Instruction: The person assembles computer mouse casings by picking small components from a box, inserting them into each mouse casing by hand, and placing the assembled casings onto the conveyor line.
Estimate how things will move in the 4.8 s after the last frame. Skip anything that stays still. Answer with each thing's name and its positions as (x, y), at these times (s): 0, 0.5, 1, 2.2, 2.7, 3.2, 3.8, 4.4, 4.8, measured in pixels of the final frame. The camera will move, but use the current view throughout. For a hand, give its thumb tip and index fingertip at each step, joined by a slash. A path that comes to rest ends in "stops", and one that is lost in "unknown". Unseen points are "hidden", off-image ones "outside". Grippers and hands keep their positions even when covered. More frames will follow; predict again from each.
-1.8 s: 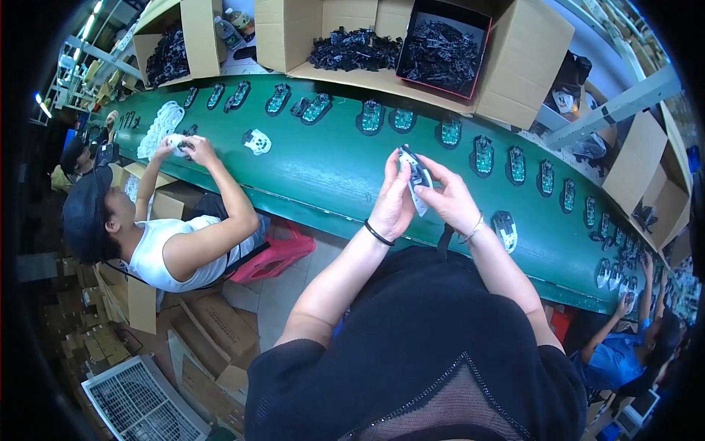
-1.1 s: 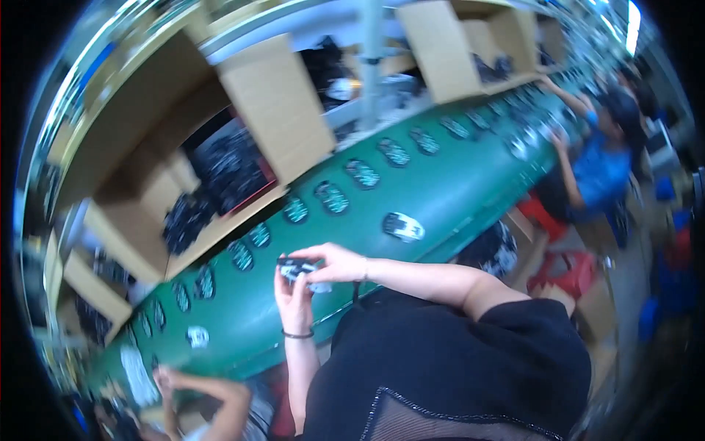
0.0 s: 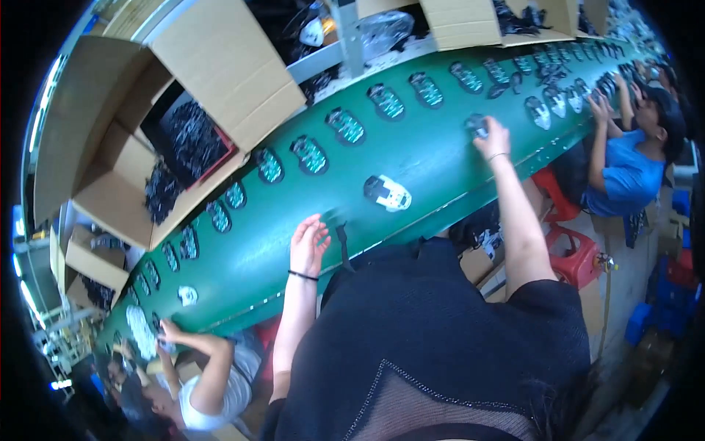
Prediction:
white and black mouse casing: (477, 128) (494, 121) stops
white and black mouse casing: (388, 193) (359, 198) (246, 272) (225, 252) (230, 263) (246, 269) (249, 256) (262, 249) (271, 248)
small black plastic component: hidden hidden hidden (176, 201) (215, 245) (232, 274) (243, 256) (255, 250) (263, 250)
left hand: (314, 223)/(314, 217) (315, 220)/(318, 214) (221, 276)/(231, 257) (200, 259)/(208, 247) (219, 272)/(213, 251) (244, 284)/(228, 247) (247, 275)/(221, 240) (236, 253)/(239, 228) (242, 251)/(248, 228)
right hand: (478, 138)/(485, 120) (358, 205)/(355, 180) (202, 142)/(198, 139) (180, 203)/(171, 195) (223, 242)/(217, 242) (235, 270)/(224, 269) (246, 268)/(228, 235) (260, 263)/(242, 230) (265, 260)/(249, 229)

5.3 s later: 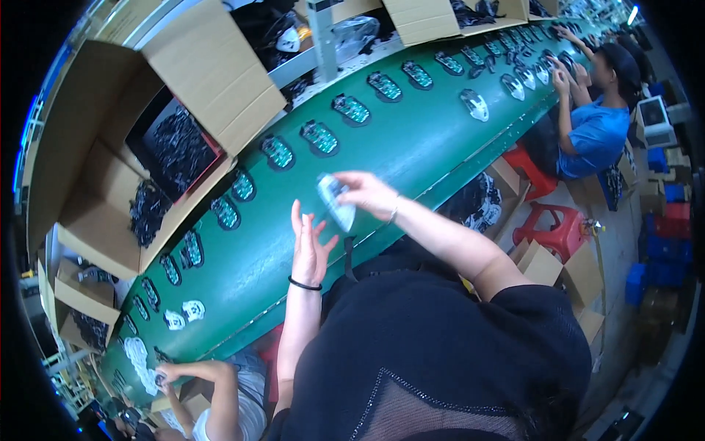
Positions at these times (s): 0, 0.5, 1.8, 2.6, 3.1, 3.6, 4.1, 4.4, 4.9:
white and black mouse casing: (336, 202) (438, 128) (490, 223) (485, 223) (489, 216) (424, 182) (409, 145) (401, 137) (401, 137)
white and black mouse casing: hidden hidden hidden hidden (495, 192) (367, 159) (326, 190) (340, 197) (356, 197)
left hand: (302, 216)/(300, 204) (302, 236)/(307, 231) (366, 203)/(362, 202) (366, 201)/(362, 200) (398, 187)/(396, 184) (358, 162)/(369, 156) (318, 204)/(320, 185) (351, 215)/(318, 185) (356, 208)/(342, 182)
right hand: (337, 199)/(329, 178) (451, 124)/(429, 117) (473, 235)/(476, 236) (475, 227)/(479, 233) (495, 212)/(500, 207) (428, 171)/(426, 158) (401, 127)/(403, 123) (365, 170)/(355, 141) (370, 204)/(366, 189)

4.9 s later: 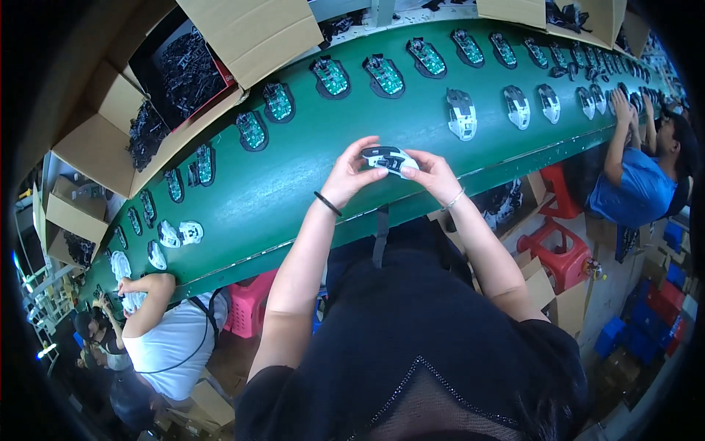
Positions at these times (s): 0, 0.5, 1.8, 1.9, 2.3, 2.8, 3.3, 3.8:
white and black mouse casing: (460, 114) (460, 114) (505, 120) (497, 122) (469, 114) (459, 128) (447, 143) (447, 143)
white and black mouse casing: (389, 161) (406, 138) (419, 138) (419, 142) (389, 141) (406, 146) stops
white and black mouse casing: (191, 233) (191, 233) (191, 233) (191, 233) (191, 233) (191, 233) (196, 215) (178, 251)
small black plastic component: hidden hidden (449, 98) (449, 98) (449, 98) (448, 100) (258, 198) (201, 229)
left hand: (386, 174)/(378, 139) (373, 158)/(356, 136) (431, 153)/(400, 120) (428, 149)/(401, 125) (386, 144)/(375, 121) (347, 151)/(321, 137) (216, 210)/(200, 219) (214, 244)/(191, 226)
right hand: (402, 172)/(401, 153) (399, 155)/(421, 138) (521, 119)/(495, 104) (513, 119)/(490, 106) (455, 114)/(472, 100) (450, 95)/(445, 89) (269, 189)/(263, 183) (208, 220)/(205, 212)

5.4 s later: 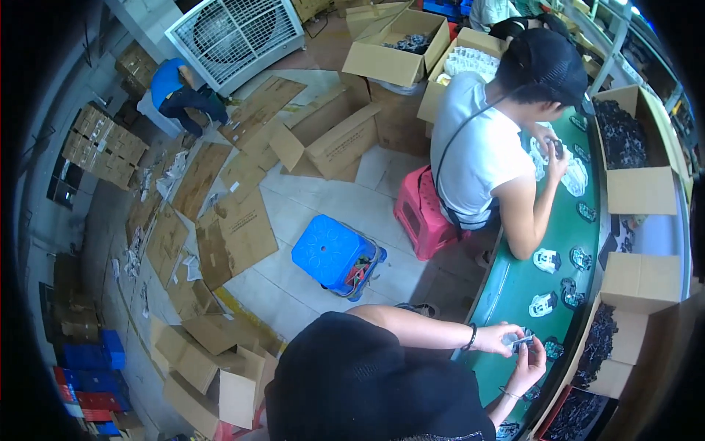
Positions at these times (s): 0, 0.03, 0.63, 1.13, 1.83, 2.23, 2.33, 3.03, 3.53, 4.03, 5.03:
white and black mouse casing: (517, 338) (516, 337) (525, 311) (524, 314) (484, 318) (487, 307) (489, 307) (498, 310) (502, 319) (523, 323) (525, 323)
small black plastic component: (524, 345) (524, 344) (533, 320) (522, 322) (503, 325) hidden hidden hidden (496, 321) (510, 326) hidden
left hand: (509, 356)/(523, 339) (509, 355)/(522, 338) (518, 328)/(523, 317) (503, 331)/(512, 322) (484, 333)/(493, 316) (485, 319)/(492, 308) (485, 319)/(493, 309) (485, 319)/(497, 311) (478, 319)/(492, 311) (491, 323)/(507, 313) (510, 312)/(515, 315)
right hand: (524, 346)/(533, 338) (524, 345)/(533, 337) (532, 321)/(539, 314) (522, 326)/(529, 326) (497, 324)/(508, 317) (496, 313)/(507, 295) (494, 312)/(508, 292) (494, 314)/(515, 295) (486, 322)/(517, 304) (495, 321)/(529, 307) (514, 330)/(533, 318)

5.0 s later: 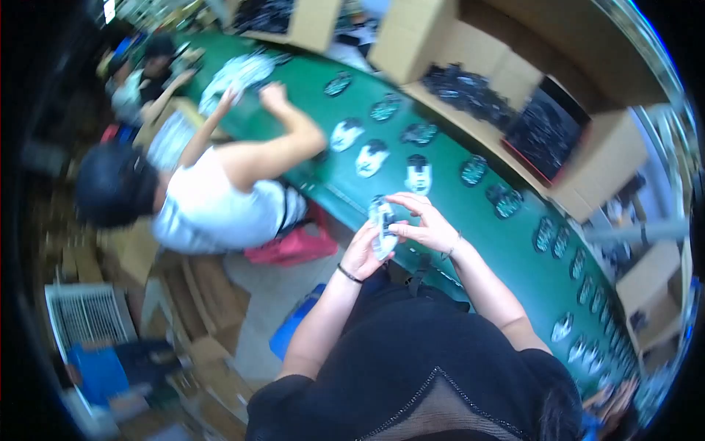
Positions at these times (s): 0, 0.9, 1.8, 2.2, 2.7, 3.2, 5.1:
white and black mouse casing: (382, 227) (385, 179) (376, 197) (370, 210) (400, 239) (408, 230) (560, 335)
small black plastic component: hidden hidden hidden (409, 178) (400, 243) (407, 226) hidden
left hand: (378, 225)/(387, 214) (378, 180)/(379, 165) (373, 206)/(368, 193) (345, 214)/(368, 198) (398, 255)/(395, 217) (403, 242)/(400, 207) unknown
right hand: (398, 226)/(396, 198) (450, 97)/(447, 91) (485, 63)/(485, 63) (421, 177)/(420, 174) (415, 240)/(407, 239) (414, 233)/(415, 225) (543, 217)/(544, 213)

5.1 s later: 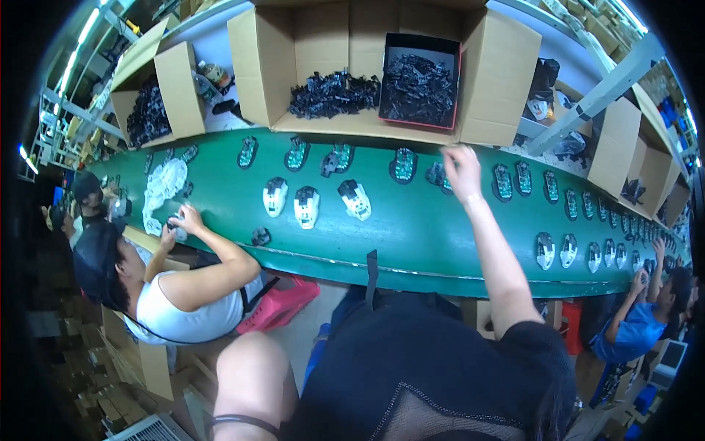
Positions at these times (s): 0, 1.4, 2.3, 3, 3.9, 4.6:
white and black mouse casing: (355, 200) (336, 246) (298, 259) (306, 251) (312, 244) (288, 231)
small black plastic component: hidden hidden (304, 249) (313, 245) (319, 239) hidden
right hand: (450, 156)/(448, 152) (402, 143)/(398, 136) (304, 252)/(299, 240) (313, 245)/(309, 230) (315, 249)/(304, 214) (317, 118)/(316, 118)

